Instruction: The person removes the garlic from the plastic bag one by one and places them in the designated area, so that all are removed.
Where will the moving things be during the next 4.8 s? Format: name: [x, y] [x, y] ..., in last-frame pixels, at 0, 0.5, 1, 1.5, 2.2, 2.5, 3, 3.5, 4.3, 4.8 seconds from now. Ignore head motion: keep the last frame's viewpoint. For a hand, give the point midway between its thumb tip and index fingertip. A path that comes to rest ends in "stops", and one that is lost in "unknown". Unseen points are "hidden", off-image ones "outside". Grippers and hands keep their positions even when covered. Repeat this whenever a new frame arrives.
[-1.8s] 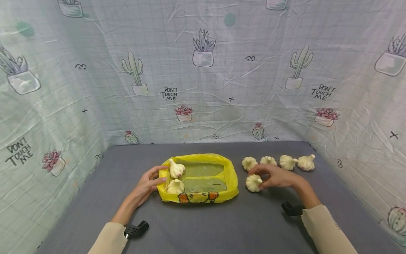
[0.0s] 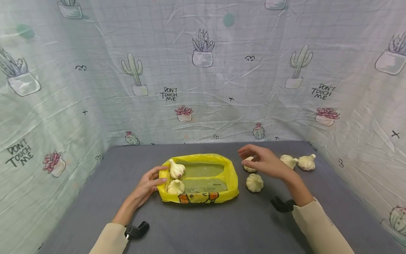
right hand: [239, 159] [218, 151] [199, 149] [183, 154] [173, 162] [172, 166] [173, 169] [171, 172] [172, 168] [174, 163]

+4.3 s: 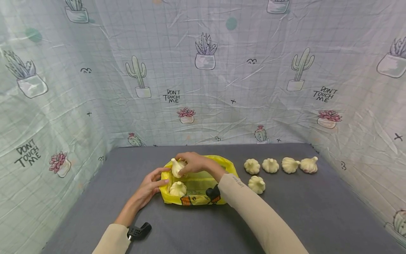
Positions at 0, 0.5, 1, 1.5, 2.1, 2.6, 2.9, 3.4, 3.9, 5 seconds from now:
large long-stemmed garlic bulb: [178, 169] [180, 165] [181, 162] [188, 160] [204, 159] [220, 159] [231, 159] [250, 159] [263, 157] [277, 166]
right hand: [174, 169] [176, 165] [177, 162] [184, 160] [200, 159] [217, 159] [228, 159] [248, 158] [261, 157] [275, 165]

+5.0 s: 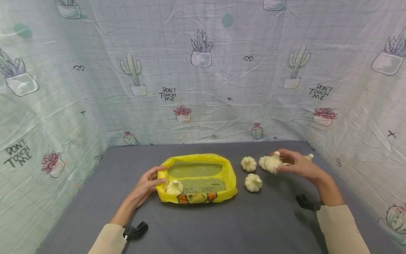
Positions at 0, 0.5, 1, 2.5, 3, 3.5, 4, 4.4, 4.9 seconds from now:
large long-stemmed garlic bulb: [273, 164] [274, 169] [274, 175] stops
right hand: [272, 163] [273, 170] [274, 175] stops

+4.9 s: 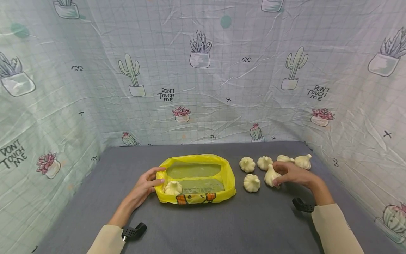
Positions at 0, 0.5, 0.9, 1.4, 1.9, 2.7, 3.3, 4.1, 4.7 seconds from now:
right hand: [272, 178] [272, 178] [271, 177] [272, 170] [272, 166] [266, 160] [257, 159] [241, 162] [214, 164]

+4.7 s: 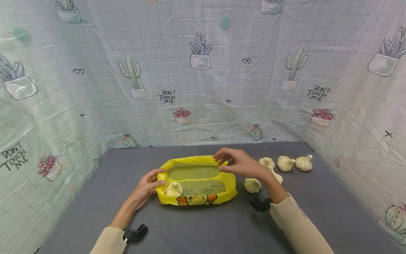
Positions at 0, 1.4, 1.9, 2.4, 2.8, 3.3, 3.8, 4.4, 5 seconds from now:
short-stemmed garlic bulb: [174, 190] [174, 190] [174, 190] [174, 190] [176, 189] [178, 185] [180, 182] [188, 179] [204, 176]
right hand: [214, 165] [174, 180] [171, 187] [169, 191] [170, 189] [173, 184] [176, 180] [185, 178] [201, 175]

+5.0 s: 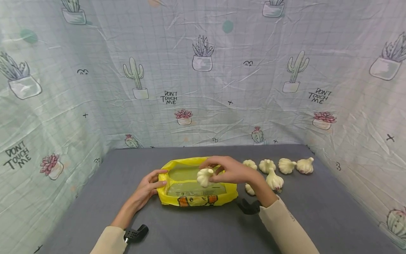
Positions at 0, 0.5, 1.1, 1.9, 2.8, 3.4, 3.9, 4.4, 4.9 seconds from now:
short-stemmed garlic bulb: [205, 177] [215, 176] [228, 169] [255, 161] [272, 157] [287, 164] [293, 174] [294, 179] [295, 180]
right hand: [202, 176] [212, 173] [225, 167] [253, 158] [273, 154] [286, 160] [293, 170] [294, 176] [294, 176]

